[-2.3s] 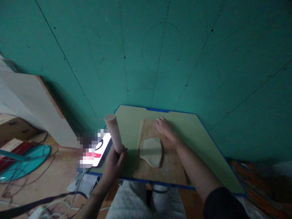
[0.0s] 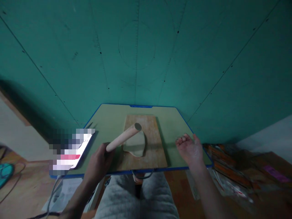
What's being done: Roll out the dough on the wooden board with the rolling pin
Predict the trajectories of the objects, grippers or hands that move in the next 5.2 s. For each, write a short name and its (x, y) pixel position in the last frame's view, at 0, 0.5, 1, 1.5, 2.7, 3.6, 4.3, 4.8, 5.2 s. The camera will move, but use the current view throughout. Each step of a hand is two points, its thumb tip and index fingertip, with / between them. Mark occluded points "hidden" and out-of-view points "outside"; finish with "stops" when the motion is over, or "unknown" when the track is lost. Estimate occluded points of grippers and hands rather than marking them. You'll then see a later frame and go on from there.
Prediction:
wooden rolling pin: (121, 139) (124, 144) (140, 145) (145, 138) (160, 138) (144, 141) (138, 144) (140, 137) (139, 144)
left hand: (114, 150)/(111, 149) (114, 153)/(114, 150) (117, 154)/(122, 149) (80, 137)/(77, 132) (67, 140)/(66, 151) (121, 136)/(120, 134) (125, 137)/(121, 142) (124, 124)/(123, 128) (125, 140)/(123, 143)
right hand: (193, 132)/(186, 138) (194, 130)/(188, 139) (167, 138)/(164, 132) (156, 146)/(157, 142) (167, 148)/(169, 149) (159, 146)/(157, 143) (151, 138)/(154, 142) (152, 128)/(151, 129) (151, 139)/(150, 131)

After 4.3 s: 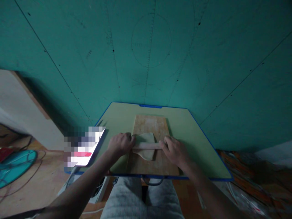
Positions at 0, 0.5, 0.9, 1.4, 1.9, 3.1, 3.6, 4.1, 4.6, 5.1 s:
wooden rolling pin: (147, 146) (149, 138) (148, 146) (146, 145) (149, 135) (150, 138) (150, 133) (148, 140) (146, 147) (148, 141)
left hand: (134, 137)/(130, 142) (133, 124)/(131, 128) (134, 141)/(131, 144) (134, 139)/(131, 142) (136, 122)/(134, 124) (146, 130)/(141, 122) (146, 118)/(142, 119) (141, 135)/(139, 125) (136, 133)/(134, 131) (136, 142)/(138, 133)
right hand: (161, 141)/(164, 145) (162, 130)/(161, 131) (161, 142)/(159, 133) (157, 143)/(159, 133) (156, 128)/(155, 124) (153, 132)/(154, 126) (155, 120)/(153, 122) (154, 136)/(153, 129) (153, 147)/(150, 138) (141, 135)/(142, 126)

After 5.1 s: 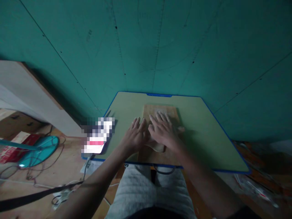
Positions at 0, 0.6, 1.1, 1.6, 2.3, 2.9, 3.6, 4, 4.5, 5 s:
wooden rolling pin: (157, 131) (158, 140) (160, 147) (162, 135) (163, 136) (162, 139) (165, 136) (166, 134) (166, 137) (166, 126)
left hand: (145, 132)/(147, 123) (155, 154)/(148, 134) (157, 149)/(154, 134) (155, 121)/(150, 117) (160, 117)/(153, 118) (159, 127)/(154, 122) (161, 117)/(159, 116) (163, 113)/(160, 115) (156, 122)/(154, 122) (164, 109)/(160, 111)
right hand: (150, 125)/(150, 116) (157, 140)/(153, 128) (170, 147)/(165, 134) (175, 126)/(171, 119) (173, 125)/(171, 117) (173, 133)/(172, 122) (179, 139)/(179, 143) (181, 134)/(180, 140) (175, 142)/(181, 143) (183, 126)/(180, 126)

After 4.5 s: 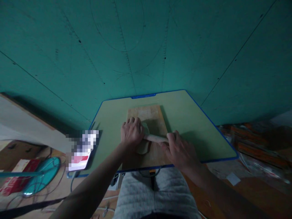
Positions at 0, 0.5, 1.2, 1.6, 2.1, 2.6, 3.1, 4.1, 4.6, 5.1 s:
wooden rolling pin: (153, 138) (153, 127) (154, 134) (155, 125) (156, 132) (147, 134) (147, 136) (146, 142) (147, 143) (148, 146)
left hand: (140, 125)/(140, 125) (148, 110)/(145, 113) (142, 122)/(142, 122) (148, 109)/(147, 110) (146, 121)/(146, 116) (132, 129)/(131, 131) (129, 134)/(129, 137) (129, 147)/(129, 149) (130, 151)/(130, 151) (127, 154)/(127, 151)
right hand: (160, 141)/(168, 140) (169, 123)/(168, 123) (160, 144)/(167, 132) (163, 123)/(170, 123) (163, 136)/(171, 138) (164, 131)/(171, 134) (166, 130)/(170, 134) (166, 138)/(170, 138) (166, 144)/(172, 135) (170, 150)/(174, 136)

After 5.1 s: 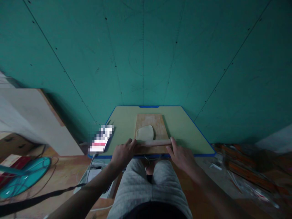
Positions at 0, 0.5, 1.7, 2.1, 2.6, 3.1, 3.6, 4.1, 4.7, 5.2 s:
wooden rolling pin: (151, 143) (151, 142) (137, 136) (139, 134) (144, 136) (139, 132) (145, 135) (145, 131) (144, 130) (152, 143)
left hand: (135, 146)/(134, 145) (136, 142)/(135, 144) (132, 131)/(128, 138) (133, 134)/(129, 138) (140, 135)/(136, 138) (135, 125)/(131, 132) (140, 131)/(134, 138) (137, 123)/(134, 129) (136, 122)/(134, 127) (145, 132)/(145, 133)
right hand: (168, 147)/(172, 138) (167, 144)/(170, 140) (144, 123)/(142, 122) (143, 123)/(141, 121) (152, 126)/(150, 122) (144, 119)/(142, 117) (153, 128)/(151, 125) (153, 124)/(151, 121) (151, 123)/(149, 120) (159, 152)/(154, 146)

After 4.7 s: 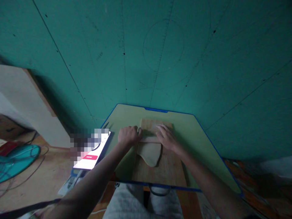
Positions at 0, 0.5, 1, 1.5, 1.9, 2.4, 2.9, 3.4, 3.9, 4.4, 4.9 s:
wooden rolling pin: (147, 140) (158, 164) (154, 174) (166, 170) (171, 161) (169, 150) (171, 147) (160, 152) (162, 146) (167, 142) (152, 148)
left hand: (140, 129)/(135, 134) (150, 145)/(149, 145) (160, 159)/(169, 152) (176, 145)/(177, 145) (159, 141)/(160, 136) (164, 132)/(163, 129) (166, 128)/(164, 127) (149, 135)/(151, 130) (158, 128)/(158, 124) (159, 127)/(160, 125) (140, 139)/(141, 138)
right hand: (158, 133)/(155, 128) (166, 178)/(160, 168) outside (166, 204)/(164, 189) (186, 175)/(182, 166) (184, 155)/(186, 159) (182, 149)/(183, 155) (171, 156)/(171, 158) unknown

